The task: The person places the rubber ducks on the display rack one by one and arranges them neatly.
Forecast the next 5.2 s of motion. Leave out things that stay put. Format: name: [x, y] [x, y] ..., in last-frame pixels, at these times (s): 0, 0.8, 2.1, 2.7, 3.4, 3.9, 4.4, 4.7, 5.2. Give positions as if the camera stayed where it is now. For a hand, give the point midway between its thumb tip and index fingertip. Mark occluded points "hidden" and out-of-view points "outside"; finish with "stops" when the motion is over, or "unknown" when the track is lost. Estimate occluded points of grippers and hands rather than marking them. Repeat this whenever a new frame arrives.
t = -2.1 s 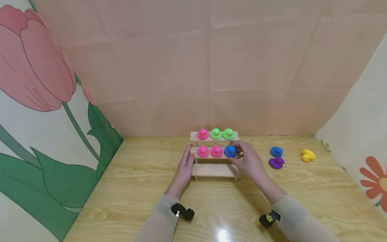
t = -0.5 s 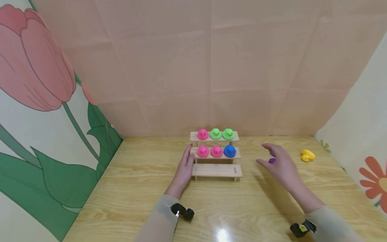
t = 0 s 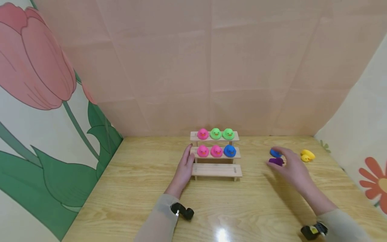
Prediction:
purple rubber duck: [276, 162] [276, 162] [274, 166] [274, 163] [258, 160] [245, 161] [231, 164] [222, 165] [213, 167]
right hand: [277, 156] [280, 161] [279, 167] [279, 164] [265, 160] [251, 163] [237, 166] [228, 167] [218, 168]

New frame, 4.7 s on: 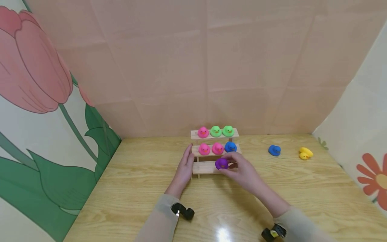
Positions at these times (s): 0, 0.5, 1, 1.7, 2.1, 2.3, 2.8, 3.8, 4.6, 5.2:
purple rubber duck: [221, 164] [213, 166] [208, 167] stops
right hand: [227, 165] [218, 167] [213, 168] [211, 168] [212, 169] [213, 168] [213, 168] [246, 162] [276, 151] [282, 149]

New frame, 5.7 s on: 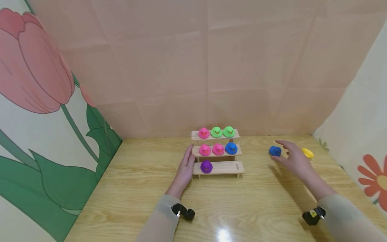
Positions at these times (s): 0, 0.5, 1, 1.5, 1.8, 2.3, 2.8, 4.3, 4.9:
blue rubber duck: [275, 151] [275, 151] [275, 151] [275, 151] [276, 151] [276, 152] [276, 152] [263, 157] [252, 161]
right hand: [281, 149] [278, 150] [278, 150] [280, 151] [280, 151] [282, 151] [282, 151] [270, 157] [259, 163]

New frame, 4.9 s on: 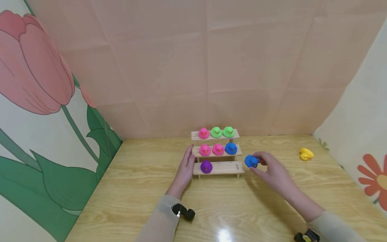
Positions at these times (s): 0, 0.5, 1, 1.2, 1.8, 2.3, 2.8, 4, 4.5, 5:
blue rubber duck: [252, 161] [240, 164] [228, 165] [224, 165] [221, 165] stops
right hand: [259, 163] [247, 166] [234, 166] [230, 167] [227, 167] [225, 167] [226, 168] [246, 164] [266, 159] [280, 154]

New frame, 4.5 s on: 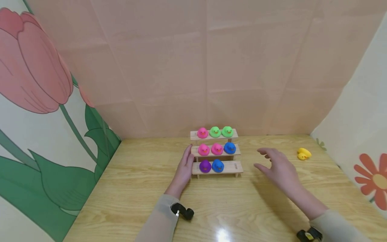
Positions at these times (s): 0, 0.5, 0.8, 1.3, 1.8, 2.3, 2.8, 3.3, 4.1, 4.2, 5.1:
right hand: [264, 159] [278, 154] [287, 151] [295, 148] [302, 148] [306, 148] [308, 150] [307, 151] stops

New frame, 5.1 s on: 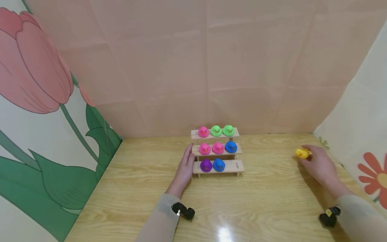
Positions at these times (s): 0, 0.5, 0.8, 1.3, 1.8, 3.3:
yellow rubber duck: [302, 153] [292, 151] [284, 151] [272, 153] [259, 157] [233, 163]
right hand: [308, 153] [296, 151] [289, 152] [277, 154] [265, 159] [239, 165]

